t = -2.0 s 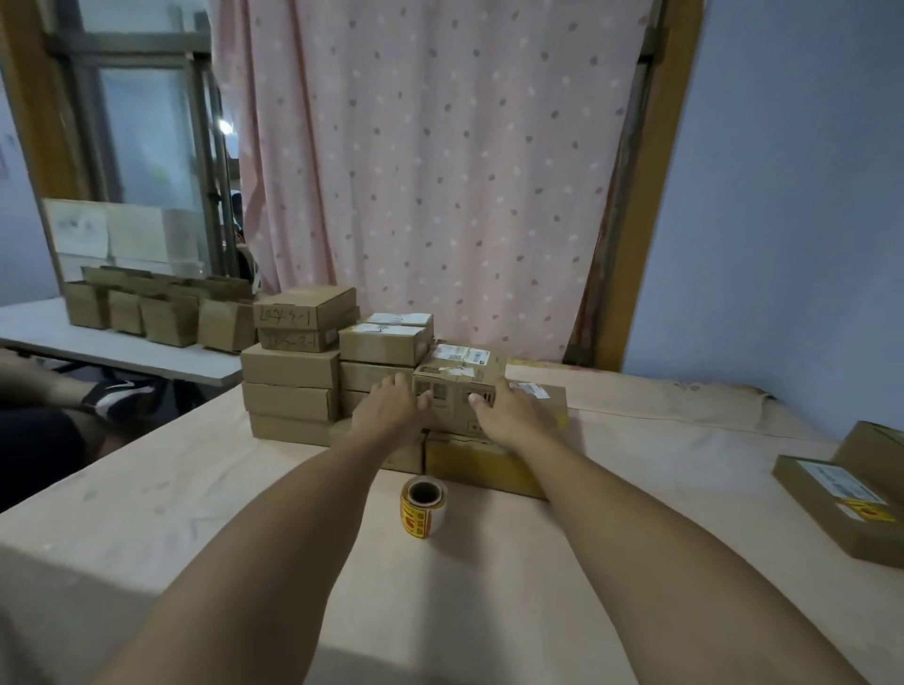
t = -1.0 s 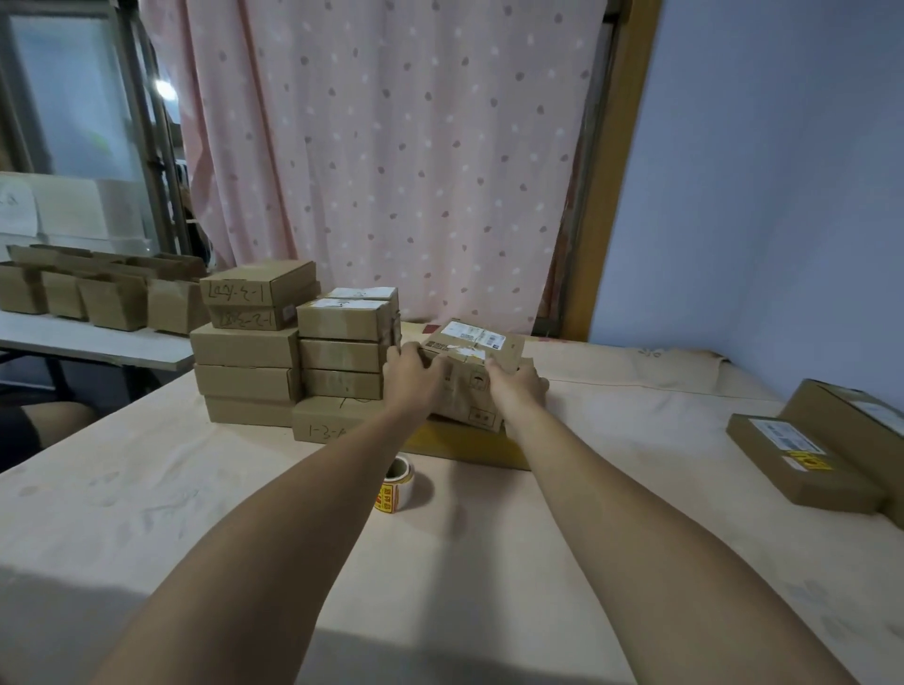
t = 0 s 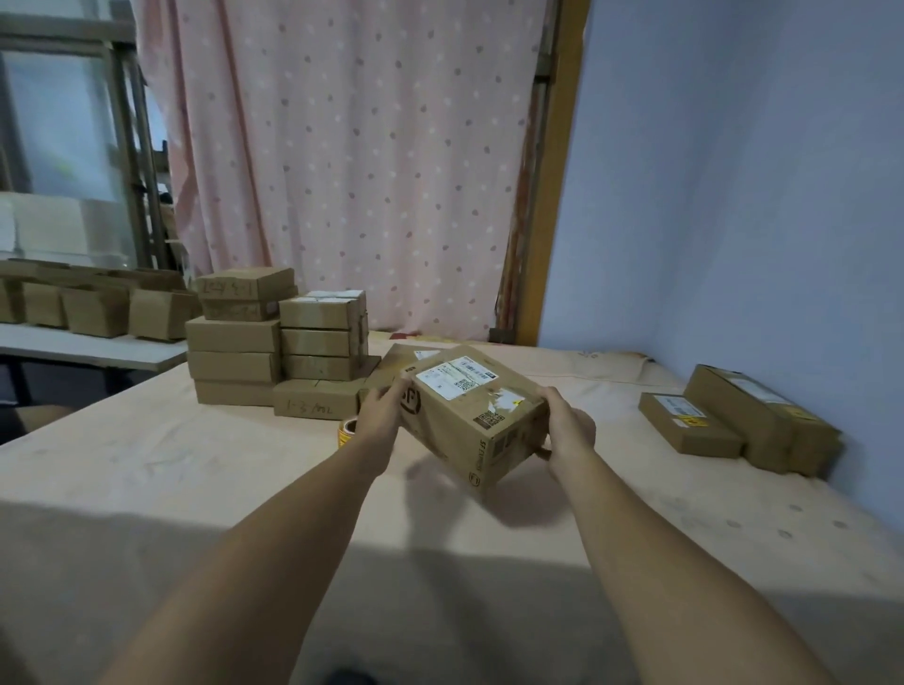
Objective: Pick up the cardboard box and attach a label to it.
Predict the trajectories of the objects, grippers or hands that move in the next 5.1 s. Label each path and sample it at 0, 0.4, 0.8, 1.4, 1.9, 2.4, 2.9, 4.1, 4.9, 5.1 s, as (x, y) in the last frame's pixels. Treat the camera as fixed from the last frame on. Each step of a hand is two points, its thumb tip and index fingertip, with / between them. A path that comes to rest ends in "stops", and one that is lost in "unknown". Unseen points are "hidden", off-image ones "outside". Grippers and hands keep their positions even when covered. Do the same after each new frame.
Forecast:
SF cardboard box: (472, 417) (472, 451) (464, 452) stops
roll of yellow labels: (349, 432) (349, 432) (349, 432) (358, 436) (361, 443) (393, 372) (431, 359) (437, 373) (436, 385) (439, 381)
left hand: (408, 377)/(400, 390) (432, 418)/(405, 427) (424, 422)/(407, 431) (370, 416)/(362, 426) (368, 422)/(361, 427) (385, 373)/(382, 368) (417, 386)/(428, 368) (426, 359)/(428, 368) (429, 378)/(431, 377) (424, 361)/(433, 373)
right hand: (535, 391)/(535, 410) (511, 402)/(512, 426) (511, 432)/(513, 438) (517, 390)/(516, 394) (510, 395)/(506, 397) (445, 353)/(446, 376) (450, 366)/(448, 358) (447, 361)/(447, 365) (447, 363)/(446, 378) (445, 373)/(448, 374)

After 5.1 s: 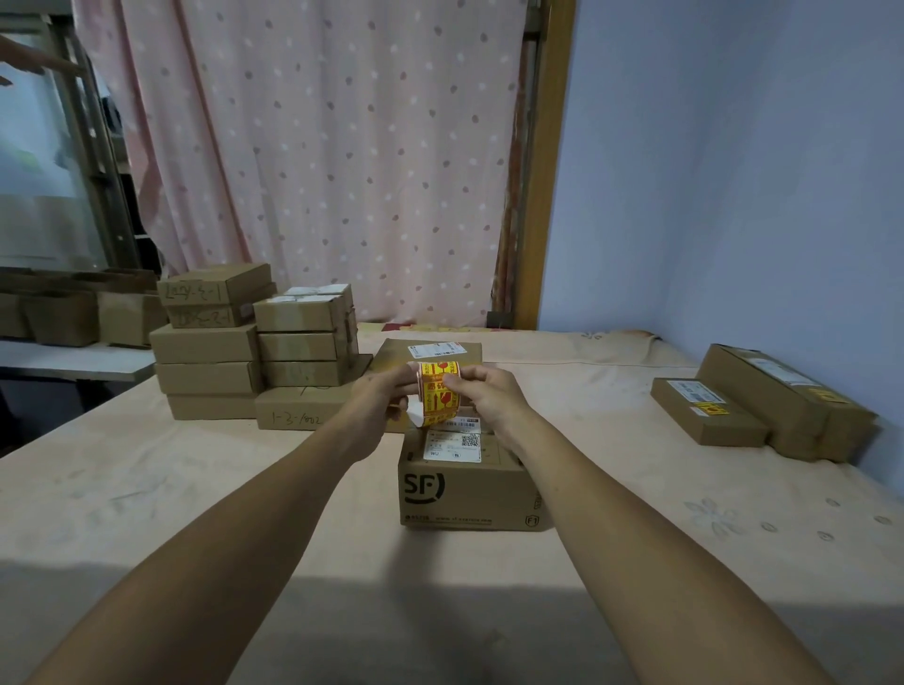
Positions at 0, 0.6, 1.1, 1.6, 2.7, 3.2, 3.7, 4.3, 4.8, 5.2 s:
roll of yellow labels: (436, 390) (441, 383) (430, 381) (433, 382) (419, 388) (362, 439) (370, 445) (357, 442) stops
yellow fragile label: hidden hidden hidden (438, 369) (435, 381) (462, 377) (485, 393) (509, 382) (520, 418) (507, 434)
left hand: (418, 369)/(429, 380) (441, 381)/(445, 379) (423, 349)/(427, 369) (433, 368)/(433, 375) (413, 403)/(418, 391) (353, 443)/(362, 447) (382, 438)/(371, 438) (494, 376)/(493, 391) (510, 410)/(505, 418) (502, 425)/(494, 425)
right hand: (443, 381)/(446, 380) (451, 340)/(449, 369) (435, 370)/(442, 365) (457, 348)/(466, 352) (447, 368)/(446, 369) (476, 373)/(473, 378) (499, 393)/(499, 390) (520, 408)/(512, 379) (531, 405)/(530, 408) (518, 423)/(517, 424)

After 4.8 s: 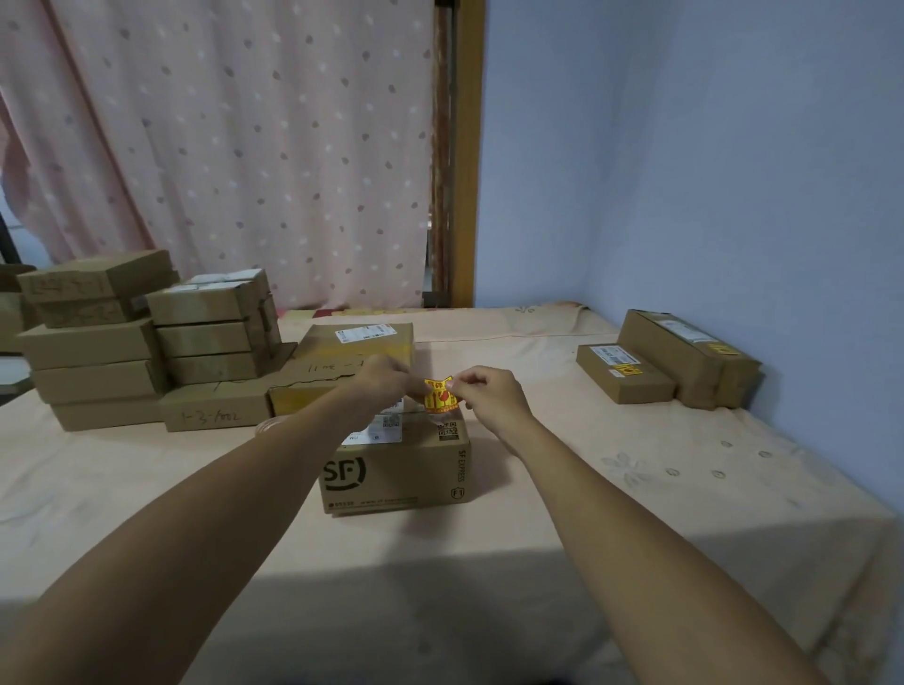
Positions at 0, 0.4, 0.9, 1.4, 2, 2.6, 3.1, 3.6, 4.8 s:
SF cardboard box: (398, 455) (398, 455) (398, 455) (398, 455) (408, 433) (544, 401) (597, 370) (633, 345) (648, 342)
yellow fragile label: (441, 394) (430, 411) (431, 414) (429, 415) (447, 405) (583, 404) (622, 377) (647, 339) (657, 328)
left hand: (429, 387)/(425, 395) (424, 403)/(417, 404) (422, 404)/(422, 400) (408, 415)/(400, 404) (353, 381)/(344, 386) (508, 351)/(502, 338) (570, 355)/(539, 361) (642, 384)/(625, 358) (637, 389)/(631, 370)
right hand: (451, 380)/(451, 383) (440, 399)/(440, 400) (438, 399)/(438, 390) (442, 411)/(441, 407) (467, 401)/(469, 419) (606, 405)/(605, 404) (652, 381)/(654, 386) (682, 346)/(685, 361) (647, 390)/(655, 384)

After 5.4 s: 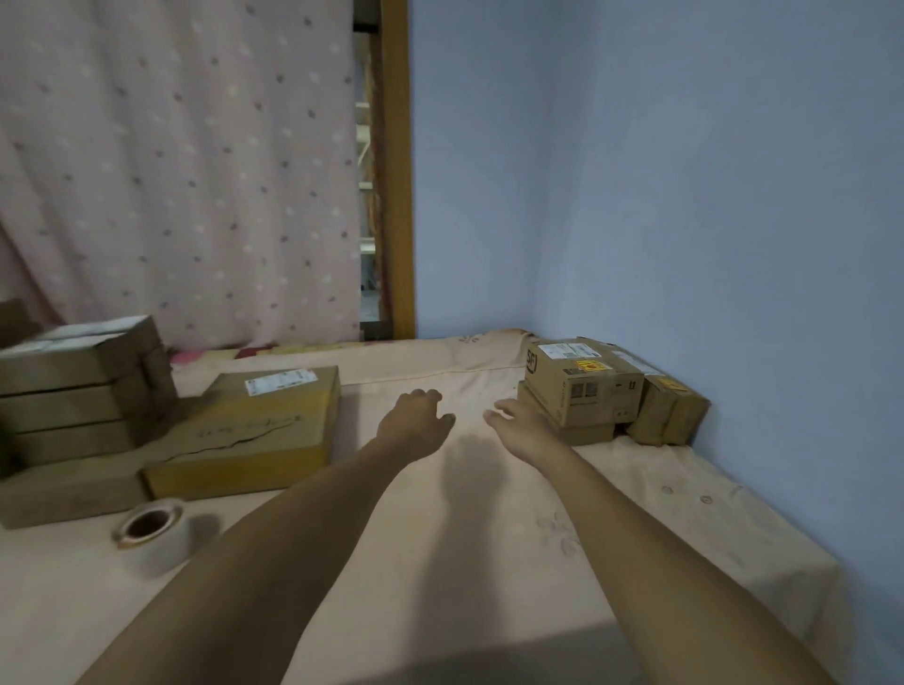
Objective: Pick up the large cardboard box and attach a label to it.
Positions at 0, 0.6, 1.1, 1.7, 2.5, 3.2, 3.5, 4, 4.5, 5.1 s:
roll of yellow labels: (153, 537) (153, 537) (153, 537) (153, 537) (153, 537) (153, 537) (153, 537) (153, 537) (163, 490) (179, 422)
large flat box with yellow tape: (251, 428) (251, 428) (261, 428) (359, 446) (373, 498) (392, 497) (390, 485) (353, 513) stops
left hand: (451, 411)/(436, 394) (190, 439)/(165, 439) (182, 452)/(164, 459) (265, 455)/(258, 468) (273, 469)/(253, 477) (295, 449)/(276, 435) (291, 451)/(265, 447) (240, 503)/(210, 528) (188, 523)/(147, 528) (192, 444)/(190, 438)
right hand: (487, 407)/(494, 401) (298, 443)/(321, 435) (296, 444)/(321, 443) (423, 447)/(441, 452) (439, 505)/(459, 507) (475, 460)/(521, 467) (458, 458)/(499, 456) (417, 471)/(429, 462) (403, 459)/(397, 453) (244, 408)/(241, 429)

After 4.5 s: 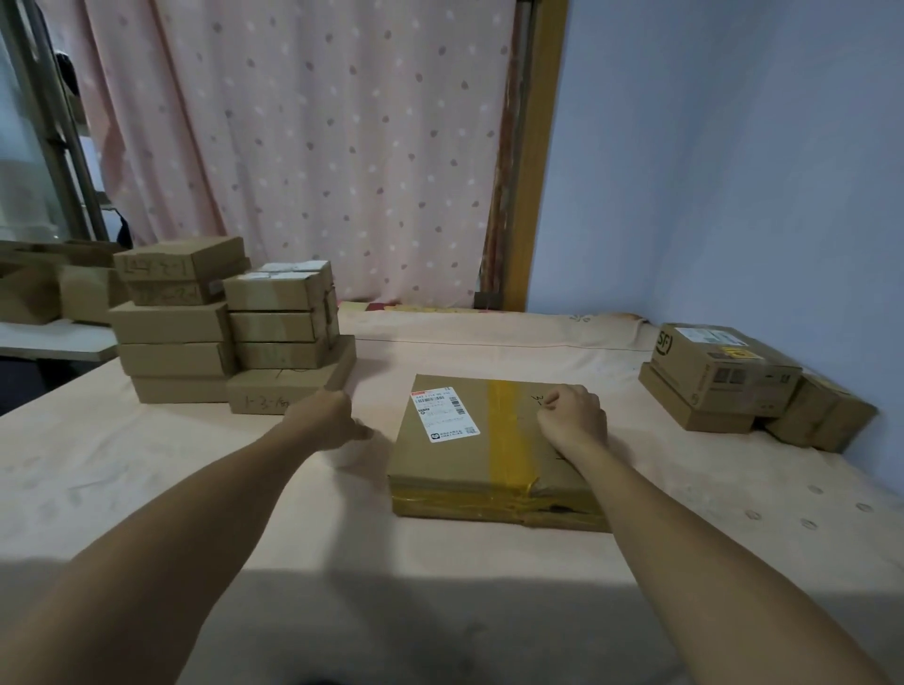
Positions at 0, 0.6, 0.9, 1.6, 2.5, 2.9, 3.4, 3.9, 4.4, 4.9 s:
roll of yellow labels: (365, 393) (392, 343) (426, 351) (433, 371) (392, 372) (351, 415) (357, 445) (344, 436) stops
yellow fragile label: hidden hidden hidden (440, 357) (445, 358) (458, 364) (468, 387) (477, 417) (493, 426) (504, 430)
left hand: (369, 431)/(340, 429) (395, 363)/(395, 358) (421, 370)/(423, 357) (440, 375)/(442, 374) (399, 391)/(381, 399) (347, 419)/(337, 427) (372, 419)/(347, 442) (434, 402)/(435, 403) (481, 411)/(486, 417) (496, 424)/(488, 416)
right hand: (549, 410)/(541, 405) (436, 341)/(426, 359) (438, 351)/(440, 348) (441, 365)/(459, 342) (462, 353)/(459, 357) (477, 360)/(472, 365) (483, 380)/(481, 384) (474, 407)/(477, 408) (493, 432)/(497, 436) (515, 430)/(509, 426)

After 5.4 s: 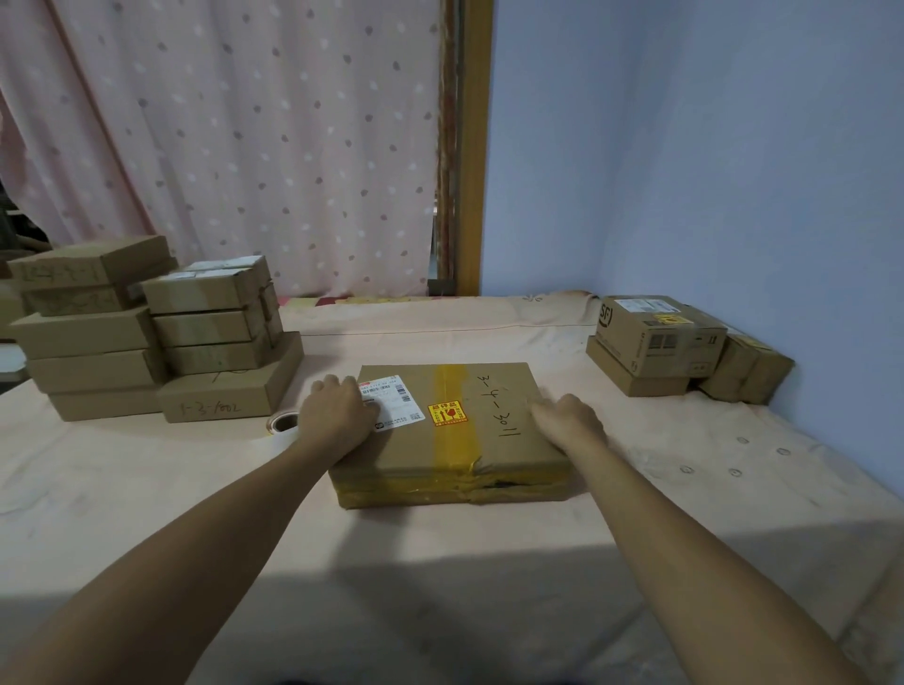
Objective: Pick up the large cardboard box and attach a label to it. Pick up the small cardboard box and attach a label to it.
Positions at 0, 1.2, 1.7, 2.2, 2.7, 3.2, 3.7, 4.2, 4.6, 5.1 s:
large flat box with yellow tape: (449, 429) (710, 283) (709, 290) (718, 290) (718, 289) (711, 292) (711, 292) (711, 292) hidden hidden
yellow fragile label: (446, 412) (693, 263) (703, 278) (714, 277) (716, 277) hidden hidden hidden hidden hidden
left hand: (367, 399)/(351, 399) (613, 268)/(611, 278) (664, 281)/(627, 287) (665, 287)/(628, 290) (614, 311)/(591, 301) (417, 332)/(392, 325) (217, 320)/(199, 327) (173, 280)/(143, 281) (185, 288)/(157, 286) (176, 287)/(148, 288)
right hand: (530, 402)/(548, 414) (818, 279)/(798, 298) (802, 312)/(809, 320) (782, 319)/(777, 336) (745, 297)/(747, 298) (502, 324)/(516, 305) (303, 317)/(324, 301) (222, 283)/(255, 271) (198, 288)/(233, 275) (204, 294)/(237, 279)

